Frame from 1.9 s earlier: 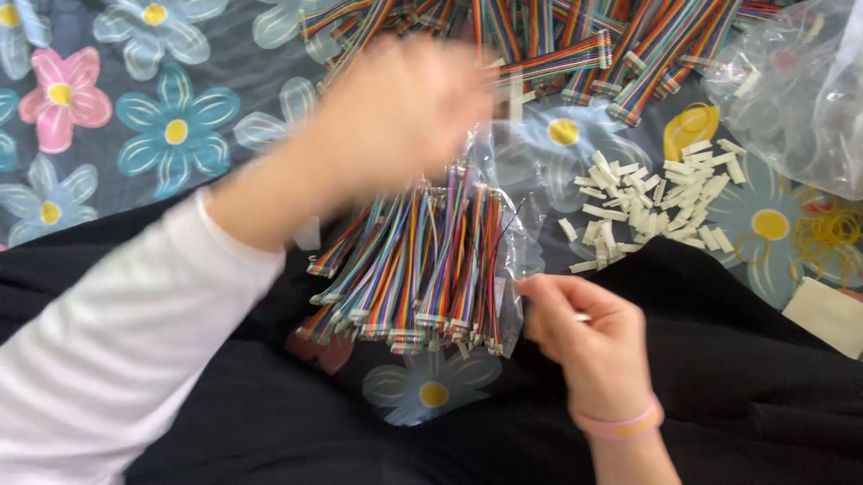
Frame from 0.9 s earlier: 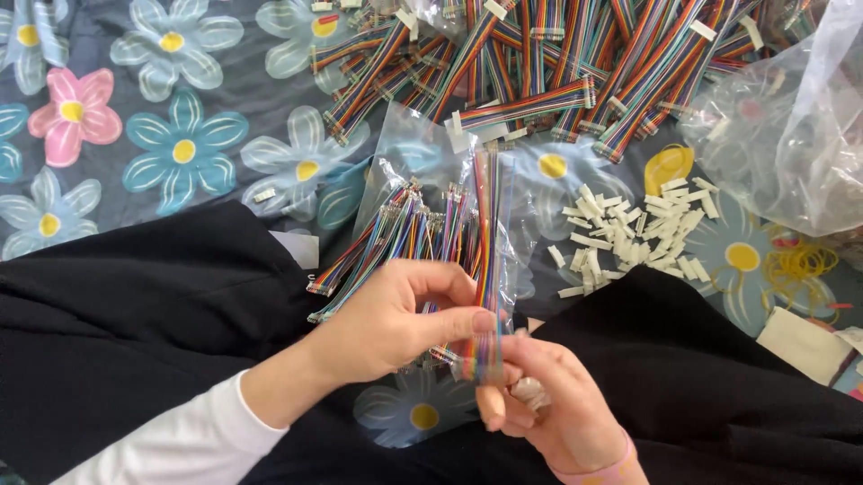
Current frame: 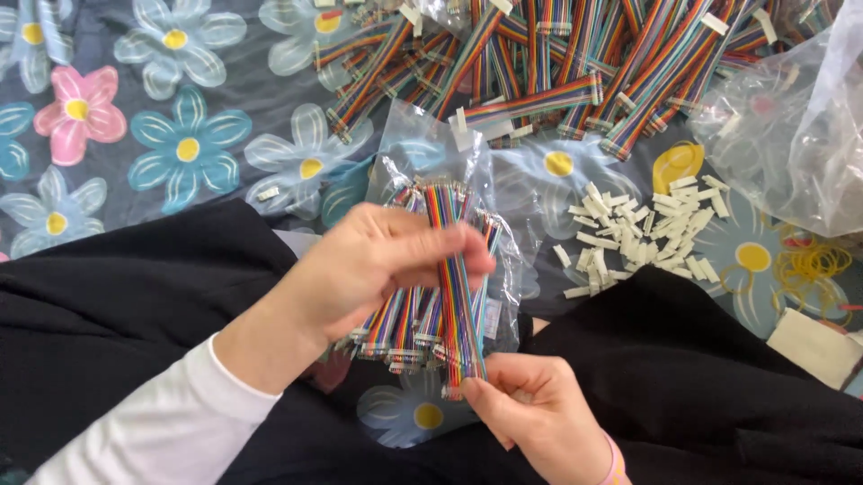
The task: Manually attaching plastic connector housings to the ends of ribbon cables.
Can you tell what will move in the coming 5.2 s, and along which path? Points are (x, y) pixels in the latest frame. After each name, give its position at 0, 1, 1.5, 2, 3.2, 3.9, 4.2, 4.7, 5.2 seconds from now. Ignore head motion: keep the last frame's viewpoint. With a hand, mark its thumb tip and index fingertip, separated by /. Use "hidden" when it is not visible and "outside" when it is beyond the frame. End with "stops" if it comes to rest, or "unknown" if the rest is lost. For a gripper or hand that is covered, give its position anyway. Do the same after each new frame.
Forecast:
rainbow ribbon cable: (456, 290) (432, 396) (422, 394) (415, 385) (395, 391) (371, 371) (367, 366) stops
white connector housing: hidden hidden hidden hidden (484, 341) (483, 369) (479, 371) (473, 363) (469, 364)
left hand: (455, 242)/(475, 255) (501, 363)/(502, 381) (505, 360)/(506, 377) (499, 349)/(496, 375) (475, 380)/(486, 392) (452, 390)/(436, 405) (450, 383)/(434, 398) (445, 381)/(430, 393) (443, 377)/(430, 390)
right hand: (470, 388)/(454, 399) (537, 321)/(491, 326) (532, 323)/(500, 333) (524, 321)/(490, 323) (508, 339)/(493, 326) (498, 374)/(482, 362) (497, 376)/(479, 363) (486, 368)/(469, 354) (478, 375)/(464, 359)

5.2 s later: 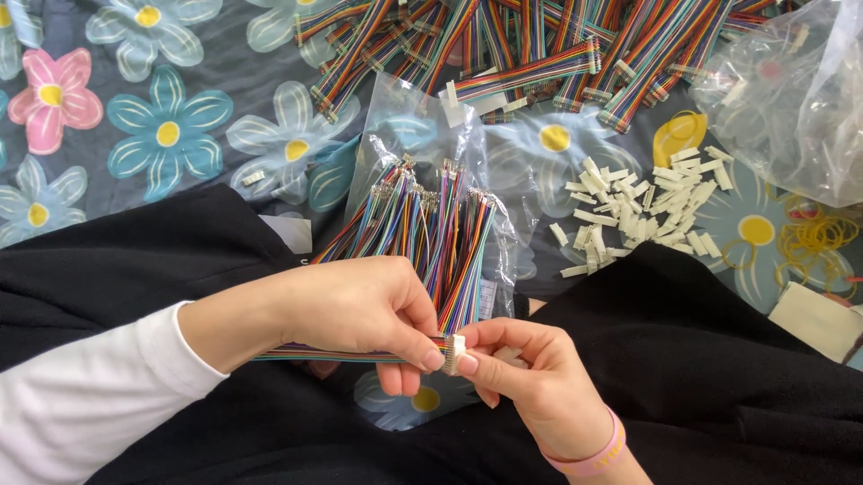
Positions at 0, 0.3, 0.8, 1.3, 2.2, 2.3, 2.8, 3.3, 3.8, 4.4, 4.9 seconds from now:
rainbow ribbon cable: (348, 354) (354, 350) (436, 345) (439, 345) (354, 320) (355, 324) (441, 93) (522, 17) stops
rainbow ribbon cable: hidden hidden hidden hidden hidden hidden (470, 268) (467, 262) (507, 244) (483, 232) (455, 260)
white connector housing: (457, 352) (460, 344) (458, 347) (455, 347) (461, 333) (465, 332) (526, 101) (526, 23) outside stops
left hand: (431, 365)/(419, 378) (435, 360)/(418, 380) (420, 357)/(392, 383) (422, 359)/(393, 381) (435, 339)/(412, 354) (435, 336)/(413, 349) (491, 136)/(465, 137) (447, 322)/(413, 347) (470, 336)/(484, 336) (471, 310)/(497, 316) (462, 289)/(476, 297)
right hand: (470, 361)/(456, 346) (463, 357)/(455, 344) (457, 364)/(453, 351) (455, 362)/(451, 349) (469, 345)/(462, 335) (469, 344)/(463, 335) (490, 315)/(486, 341) (464, 331)/(464, 355) (502, 342)/(500, 370) (470, 332)/(462, 343) (445, 360)/(456, 376)

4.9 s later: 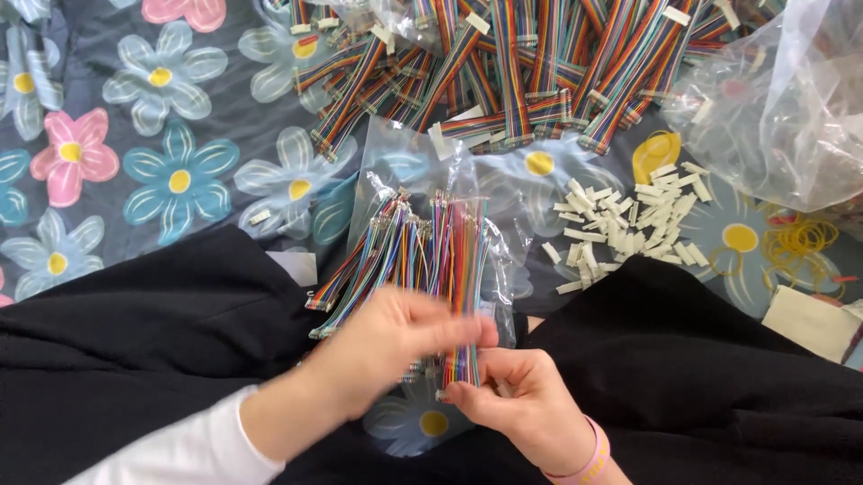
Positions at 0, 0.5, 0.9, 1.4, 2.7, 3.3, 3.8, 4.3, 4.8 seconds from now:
rainbow ribbon cable: (462, 296) (440, 312) (440, 413) (437, 413) (390, 377) (385, 401) (376, 390) (374, 393) (364, 376)
white connector housing: hidden hidden hidden hidden (489, 326) (478, 340) (468, 352) (466, 365) (480, 366)
left hand: (470, 327)/(483, 333) (434, 239)/(454, 240) (491, 358)/(499, 371) (492, 369)/(499, 383) (455, 333)/(469, 349) (458, 384)/(465, 398) (455, 370)/(459, 385) (457, 394)/(461, 410) (454, 383)/(445, 401)
right hand: (456, 396)/(468, 411) (445, 417)/(450, 430) (534, 321)/(489, 327) (514, 338)/(482, 341) (505, 332)/(478, 295) (489, 343)/(475, 325) (484, 359)/(468, 339) (477, 379)/(462, 365) (496, 371)/(475, 358)

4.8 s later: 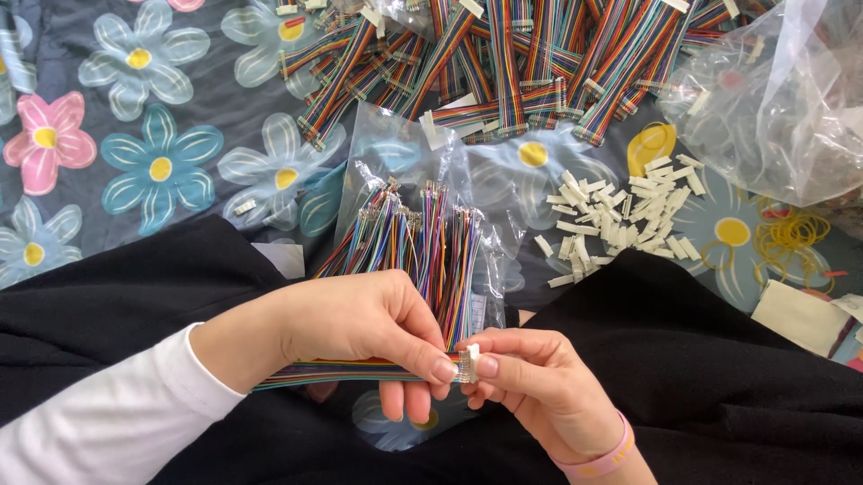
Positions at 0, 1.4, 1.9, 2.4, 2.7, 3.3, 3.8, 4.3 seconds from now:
rainbow ribbon cable: (353, 370) (351, 365) (421, 357) (444, 339) (361, 332) (351, 332) (450, 35) (471, 49)
rainbow ribbon cable: hidden hidden hidden hidden hidden hidden (451, 292) (489, 253)
white connector housing: (472, 360) (462, 355) (459, 350) (463, 340) (470, 332) (458, 339) (470, 165) outside
left hand: (444, 377)/(436, 396) (437, 370)/(423, 381) (429, 366)/(414, 390) (439, 355)/(422, 379) (437, 343)/(419, 352) (432, 340)/(424, 364) (440, 99)/(431, 91) (483, 310)/(466, 338)
right hand: (488, 364)/(467, 351) (470, 362)/(460, 352) (465, 359)/(457, 350) (468, 350)/(460, 339) (474, 342)/(465, 329) (462, 351)/(458, 340) (462, 342)/(491, 365) (495, 338)/(488, 357)

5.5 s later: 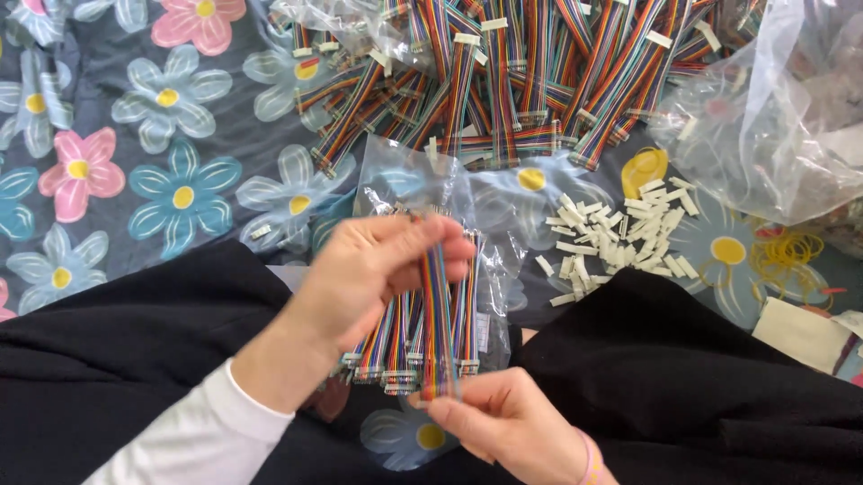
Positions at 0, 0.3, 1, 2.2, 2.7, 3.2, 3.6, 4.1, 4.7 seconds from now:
rainbow ribbon cable: (436, 310) (430, 412) (428, 410) (388, 408) (369, 395) (370, 390) stops
white connector housing: hidden hidden hidden (468, 356) (486, 370) (488, 372) (489, 375) (503, 358) (495, 371)
left hand: (429, 231)/(450, 234) (485, 364)/(484, 381) (493, 368)/(493, 388) (462, 386)/(473, 399) (460, 397)/(458, 414) (457, 393)/(450, 411) (459, 390)/(454, 411) (463, 385)/(454, 398) (467, 388)/(461, 402)
right hand: (445, 406)/(421, 414) (516, 337)/(470, 327) (509, 336)/(479, 340) (488, 369)/(464, 344) (497, 383)/(483, 369) (501, 381)/(481, 363) (503, 383)/(483, 364) (520, 363)/(496, 344) (512, 370)/(492, 355)

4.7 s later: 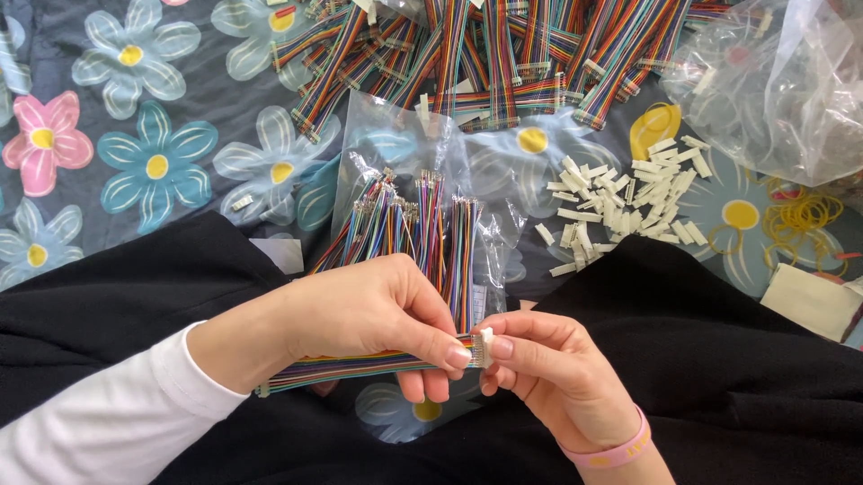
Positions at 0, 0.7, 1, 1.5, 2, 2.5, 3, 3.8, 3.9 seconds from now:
rainbow ribbon cable: (364, 365) (355, 359) (353, 356) (356, 356) (364, 349) (436, 327) (432, 333) (376, 311) (374, 311)
white connector housing: (485, 346) (477, 348) (475, 347) (467, 340) (463, 342) (475, 320) (459, 331) (477, 315) (476, 314)
left hand: (455, 364)/(450, 379) (447, 365)/(436, 378) (446, 363)/(432, 376) (445, 359)/(430, 371) (434, 356)/(413, 383) (438, 342)/(418, 362) (433, 349)/(419, 370) (447, 327)/(450, 316) (444, 324)/(449, 312)
right hand: (503, 345)/(483, 331) (492, 351)/(475, 336) (488, 355)/(470, 339) (472, 350)/(462, 339) (464, 355)/(459, 342) (478, 332)/(468, 320) (464, 343)/(455, 331) (485, 321)/(472, 314) (485, 320)/(472, 312)

